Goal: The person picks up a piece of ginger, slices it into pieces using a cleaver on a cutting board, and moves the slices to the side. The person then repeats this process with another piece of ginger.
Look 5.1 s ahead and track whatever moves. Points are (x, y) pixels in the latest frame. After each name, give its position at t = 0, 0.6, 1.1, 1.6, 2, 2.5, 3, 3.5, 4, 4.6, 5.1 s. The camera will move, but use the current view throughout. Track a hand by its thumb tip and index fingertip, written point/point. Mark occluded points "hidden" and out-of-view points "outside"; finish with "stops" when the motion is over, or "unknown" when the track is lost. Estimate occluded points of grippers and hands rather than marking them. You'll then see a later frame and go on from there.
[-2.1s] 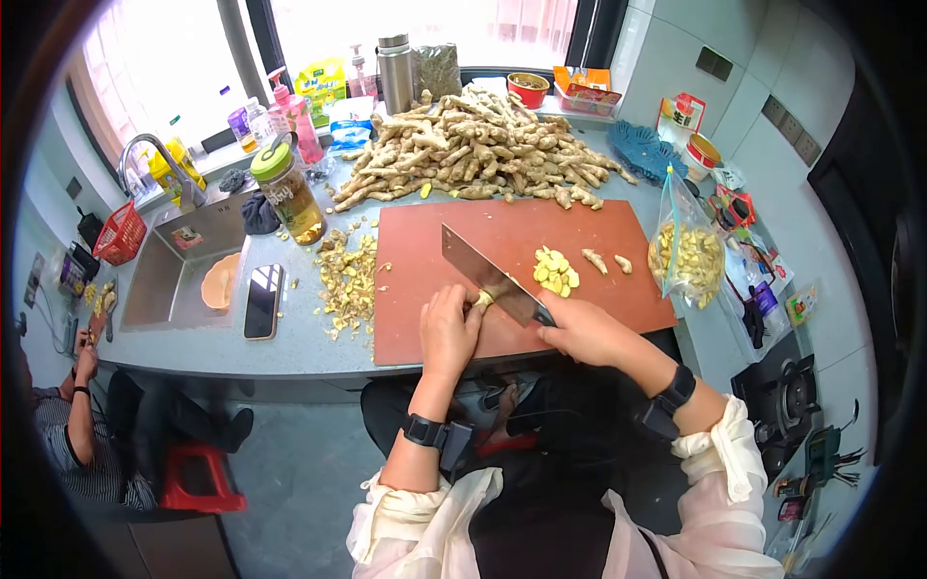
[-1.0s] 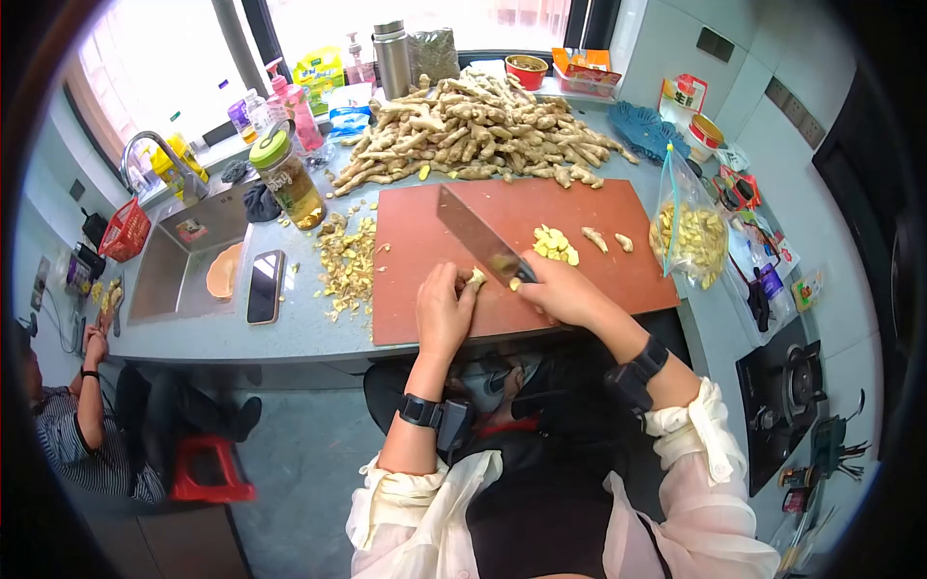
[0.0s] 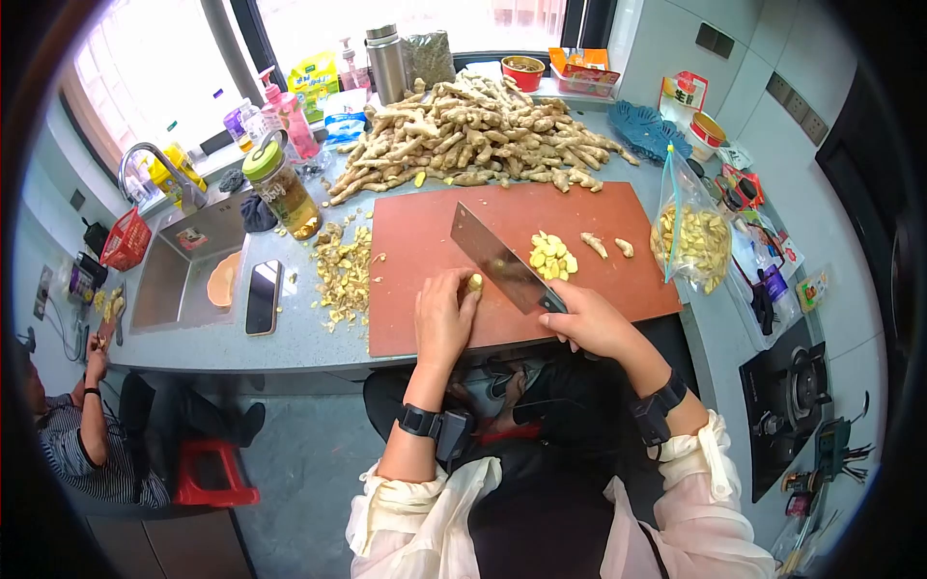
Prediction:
steel cleaver with black handle: (503, 262) (499, 259) (478, 257) (468, 259) (471, 253) (470, 258) (462, 248) (464, 256) (448, 247) (458, 257) (437, 254)
left hand: (475, 292)/(469, 275) (469, 294)/(459, 277) (466, 293)/(451, 285) stops
right hand: (542, 319)/(548, 312) (541, 316)/(548, 311) (526, 316)/(530, 297) (520, 312)/(528, 292) (511, 306)/(520, 290) (523, 313)/(516, 279) (502, 301)/(510, 285) (518, 309)/(521, 286) (495, 298)/(501, 281) (515, 308)/(518, 285) (490, 303)/(494, 283)

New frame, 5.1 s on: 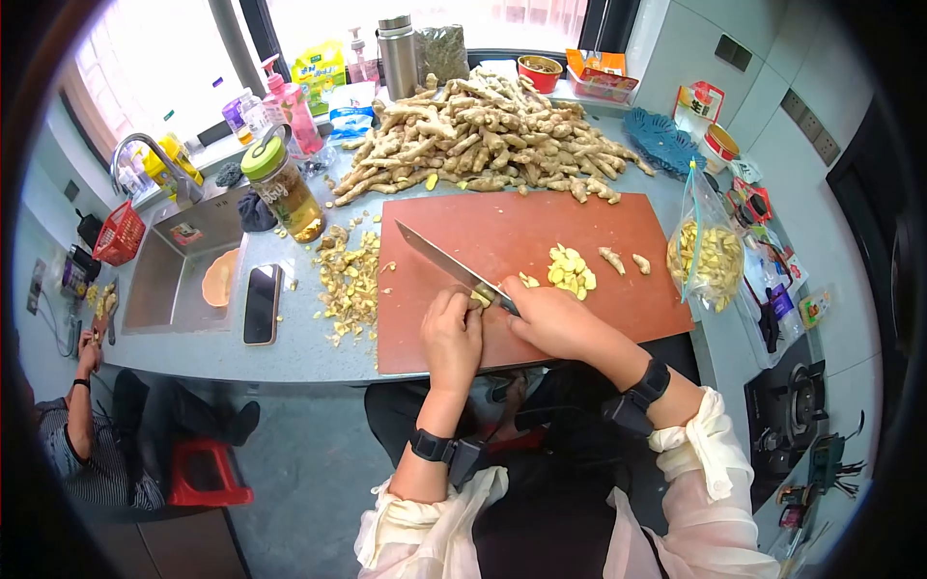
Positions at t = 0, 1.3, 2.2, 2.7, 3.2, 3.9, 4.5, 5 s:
steel cleaver with black handle: (453, 268) (509, 269) (505, 279) (502, 285) (495, 285) (492, 280) (477, 276) (455, 267)
right hand: (509, 322)/(514, 300) (554, 328)/(557, 315) (552, 342)/(556, 326) (552, 350)/(556, 331) (545, 350)/(550, 330) (545, 347)/(547, 319) (524, 337)/(536, 317) (506, 324)/(496, 306)

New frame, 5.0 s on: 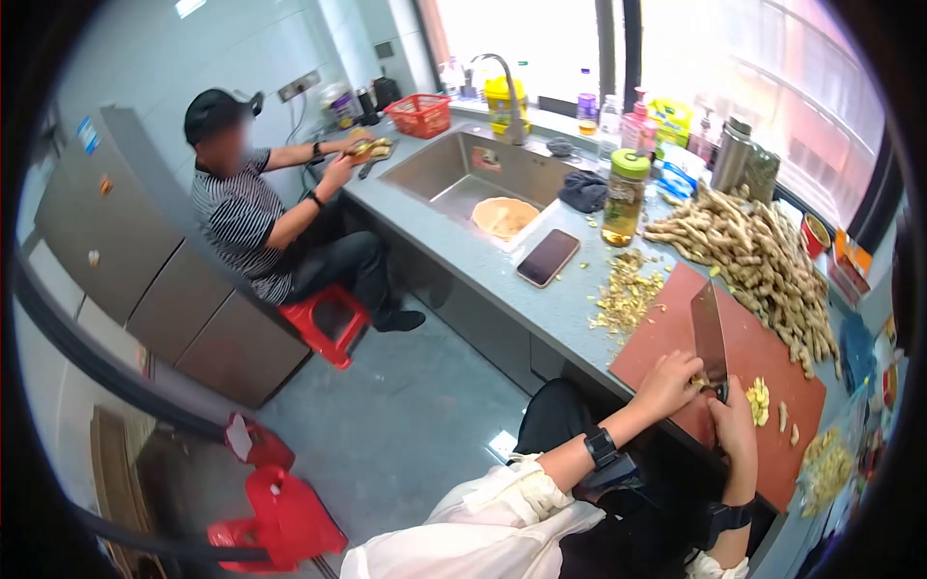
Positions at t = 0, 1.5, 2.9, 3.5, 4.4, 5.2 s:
steel cleaver with black handle: (710, 339) (738, 377) (749, 374) (751, 378) (738, 370) (724, 363)
right hand: (710, 401)/(712, 385) (730, 431)/(732, 415) (730, 429)/(736, 416) (730, 430)/(735, 421) (732, 437)/(734, 422) (727, 424)/(735, 398)

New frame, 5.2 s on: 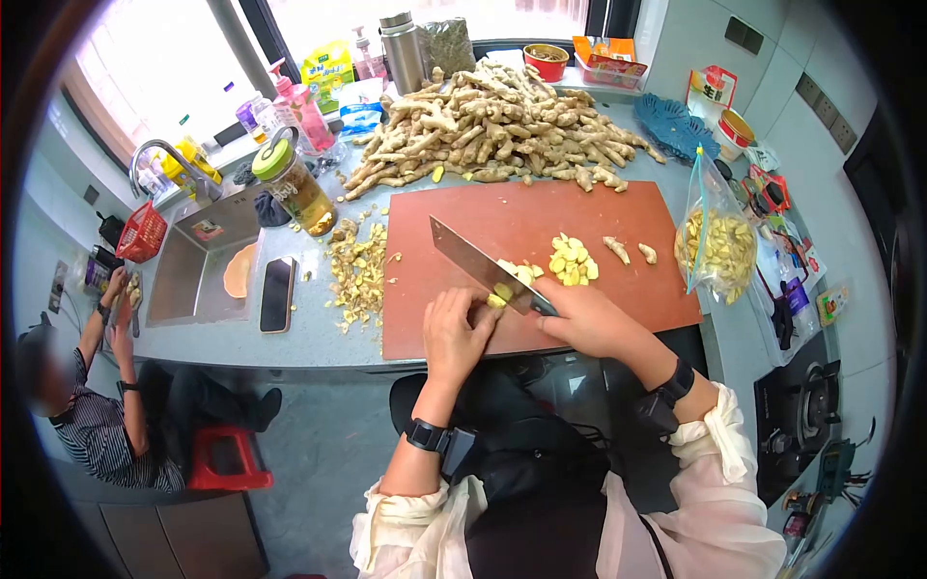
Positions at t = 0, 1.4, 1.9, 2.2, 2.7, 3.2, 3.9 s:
steel cleaver with black handle: (487, 268) (493, 267) (488, 274) (474, 264) (489, 261) (511, 255) (535, 252)
small piece of ginger: (495, 301) (495, 304) (494, 302) (494, 304) (489, 305) (491, 297) (491, 280)
left hand: (497, 310)/(483, 302) (495, 311)/(482, 306) (494, 308)/(482, 305) (494, 309)/(482, 305) (487, 312)/(475, 306) (489, 301)/(482, 293) (497, 290)/(487, 281)
right hand: (539, 322)/(531, 287) (549, 328)/(548, 301) (546, 328)/(543, 300) (524, 317)/(531, 298) (535, 318)/(530, 303) (548, 313)/(543, 303) (569, 318)/(556, 290)

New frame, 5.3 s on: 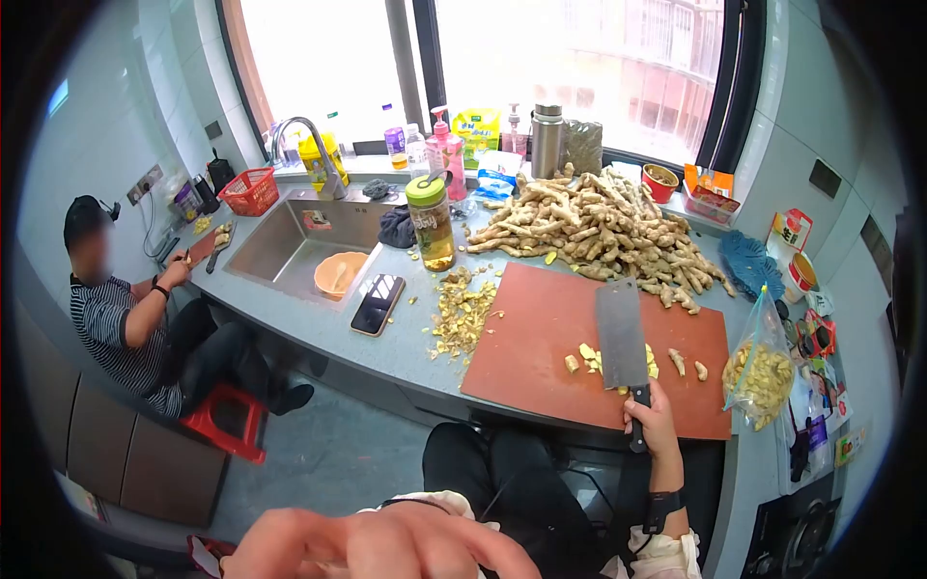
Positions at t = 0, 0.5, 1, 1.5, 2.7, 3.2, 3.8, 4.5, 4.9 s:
left hand: (228, 575)/outside outside (226, 558)/(190, 563) (553, 335)/(552, 311) (567, 364)/(563, 357) stops

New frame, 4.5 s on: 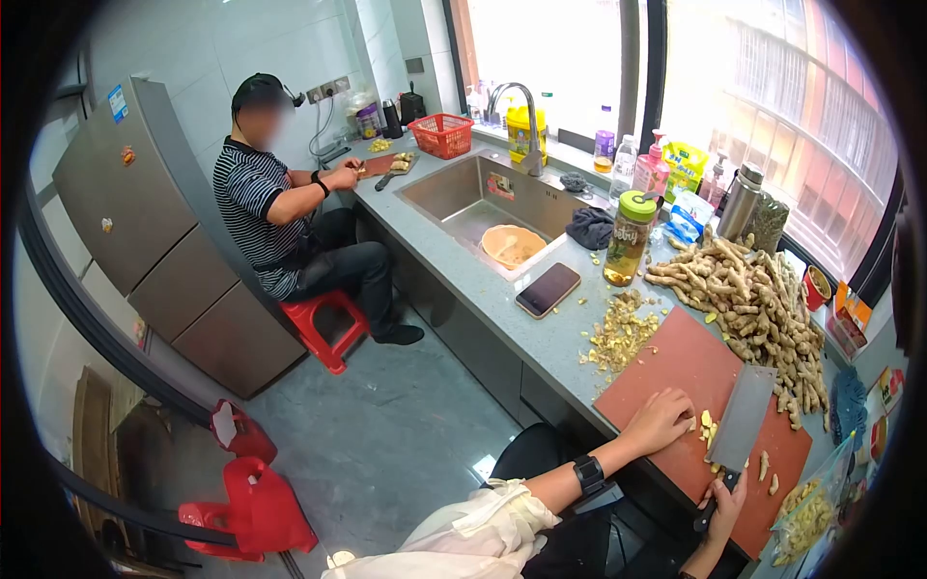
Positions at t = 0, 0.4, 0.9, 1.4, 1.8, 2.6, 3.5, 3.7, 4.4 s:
steel cleaver with black handle: (740, 424) (742, 423) (741, 424) (743, 424) (743, 423) (742, 422) (722, 412) (717, 412) (716, 400)
right hand: (719, 480)/(737, 453) (718, 481)/(735, 454) (716, 481)/(727, 463) (719, 481)/(730, 462) (719, 476)/(740, 449) (723, 475)/(734, 454) (713, 476)/(717, 462) (711, 475)/(718, 462) (711, 463)/(720, 450)

